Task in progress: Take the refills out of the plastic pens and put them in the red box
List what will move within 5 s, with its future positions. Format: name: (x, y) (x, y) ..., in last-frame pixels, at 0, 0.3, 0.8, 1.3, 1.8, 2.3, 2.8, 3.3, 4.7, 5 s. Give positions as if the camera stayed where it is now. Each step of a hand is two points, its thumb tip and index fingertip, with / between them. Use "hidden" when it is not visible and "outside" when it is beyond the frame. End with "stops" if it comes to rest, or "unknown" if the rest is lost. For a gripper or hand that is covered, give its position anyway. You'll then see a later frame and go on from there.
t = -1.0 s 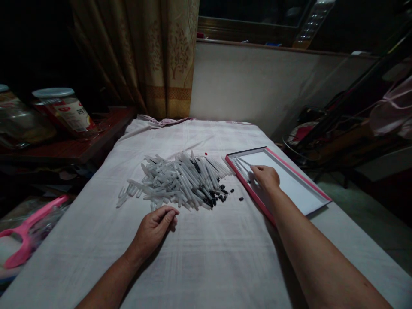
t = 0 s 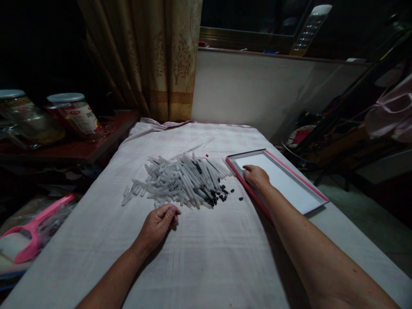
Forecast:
translucent plastic pen: hidden hidden hidden (196, 212) (184, 213) (186, 211) (187, 215) (188, 216) (186, 211) (184, 212)
thin black pen refill: hidden hidden hidden hidden hidden hidden hidden (222, 189) (214, 201) (204, 204)
left hand: (178, 207)/(178, 217) (178, 207)/(178, 216) (181, 210)/(180, 217) (183, 209)/(177, 190) (183, 217)/(184, 210) (184, 218)/(186, 211) (185, 221)/(187, 216) (185, 221)/(188, 217) (182, 216)/(188, 209) (183, 217)/(188, 210)
right hand: (245, 170)/(242, 168) (226, 174)/(224, 174) (219, 180)/(218, 183) (209, 216)/(204, 212) (208, 217)/(203, 216) (214, 201)/(209, 200) (203, 203)/(204, 204) (223, 191)/(223, 189) (238, 186)/(237, 189) (224, 194)/(222, 195)

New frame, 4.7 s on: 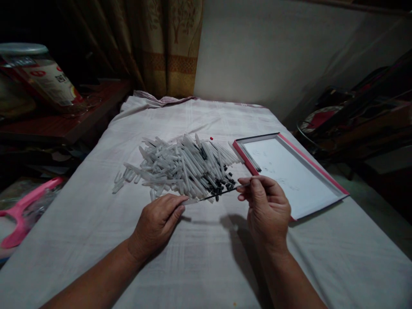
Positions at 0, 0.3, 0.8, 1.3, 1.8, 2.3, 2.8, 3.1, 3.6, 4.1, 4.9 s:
translucent plastic pen: (185, 203) (184, 204) (185, 203) (188, 203) (191, 206) (191, 205) (192, 207) stops
thin black pen refill: (220, 193) (208, 197) hidden hidden hidden hidden hidden hidden hidden hidden hidden
small black pen end plug: hidden hidden (218, 197) (215, 197) (202, 204) (200, 204) hidden hidden hidden hidden hidden
left hand: (181, 207)/(188, 199) (182, 209)/(188, 201) (182, 209)/(187, 200) (183, 210)/(188, 201) (186, 212)/(190, 204) (186, 213)/(191, 205) stops
right hand: (253, 178)/(250, 181) (234, 185)/(231, 186) (224, 198)/(216, 195) (218, 197)/(217, 200) (207, 207)/(199, 204) (204, 208)/(196, 205) (204, 207)/(203, 212) stops

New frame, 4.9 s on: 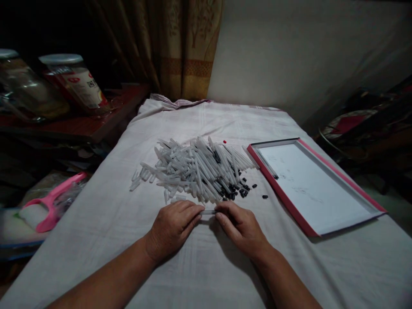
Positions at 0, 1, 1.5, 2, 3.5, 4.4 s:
translucent plastic pen: (205, 212) (202, 224) (201, 210) (198, 208) (291, 152) (268, 157)
clear pen cap: hidden hidden (178, 197) (176, 206) hidden hidden
left hand: (200, 217)/(204, 211) (203, 226)/(200, 225) (173, 204)/(174, 201) (178, 209)/(180, 206) (181, 203)/(186, 192) (182, 203)/(187, 191)
right hand: (219, 214)/(216, 214) (213, 219)/(208, 213) (220, 210)/(214, 208) (222, 210)/(217, 210) (292, 163)/(287, 165) (268, 162)/(265, 164)

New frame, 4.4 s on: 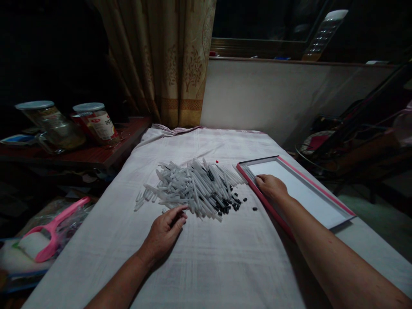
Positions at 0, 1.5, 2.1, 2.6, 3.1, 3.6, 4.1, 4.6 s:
translucent plastic pen: hidden (182, 218) (176, 209) (175, 209) (169, 209) (169, 210) (178, 210) (196, 235)
thin black pen refill: hidden hidden (227, 181) (230, 192) (202, 221) (202, 220) (204, 216) hidden
left hand: (183, 219)/(187, 208) (176, 208)/(180, 211) (184, 214)/(181, 212) (180, 213)/(179, 211) (164, 203)/(164, 203) (162, 204)/(163, 204) (172, 207)/(169, 208) (201, 239)/(193, 238)
right hand: (256, 178)/(255, 181) (196, 217)/(196, 216) (233, 190)/(231, 190) (242, 198)/(240, 196) (222, 225)/(217, 223) (222, 223)/(217, 221) (218, 220)/(214, 213) (215, 223)/(206, 218)

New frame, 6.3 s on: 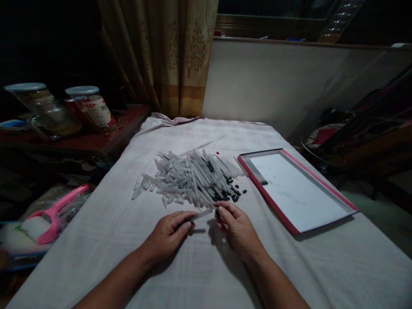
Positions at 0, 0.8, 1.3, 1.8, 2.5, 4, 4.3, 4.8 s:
left hand: (191, 224)/(198, 216) (191, 226)/(201, 218) (191, 227)/(201, 219) (192, 228)/(202, 220) (193, 228)/(202, 220) (193, 228)/(203, 221) (192, 227)/(199, 214) (187, 218)/(188, 220)
right hand: (218, 206)/(215, 210) (213, 213)/(212, 213) (218, 217)/(211, 215) (219, 218)/(212, 217) (217, 219)/(214, 222) (219, 221)/(213, 218) (220, 218)/(216, 218) (222, 211)/(219, 214)

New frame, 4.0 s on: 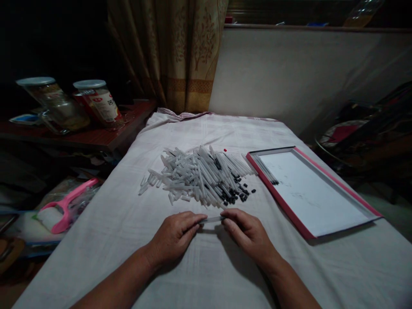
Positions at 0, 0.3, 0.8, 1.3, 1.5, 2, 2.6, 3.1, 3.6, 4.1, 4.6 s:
translucent plastic pen: (211, 220) (210, 217) (210, 213) (213, 210) (214, 207) (217, 209) (211, 211) (208, 215) (206, 220) (206, 212) (272, 165)
clear pen cap: hidden hidden hidden (183, 194) (184, 194) (193, 206) (188, 204) (193, 213) hidden hidden hidden
left hand: (200, 226)/(209, 219) (199, 225)/(206, 212) (194, 216)/(194, 217) (184, 201)/(188, 194) (183, 201)/(187, 197) (192, 208)/(192, 205) (190, 204)/(186, 203) (200, 214)/(195, 215) (197, 218)/(192, 224) (196, 208)/(193, 208) (194, 204)/(192, 201)
right hand: (227, 220)/(221, 216) (228, 217)/(223, 217) (230, 210)/(227, 213) (227, 214)/(223, 215) (229, 213)/(224, 210) (234, 213)/(228, 212) (227, 217)/(221, 215) (225, 222)/(220, 224) (221, 224)/(215, 227) (223, 216)/(217, 218) (279, 168)/(277, 170)

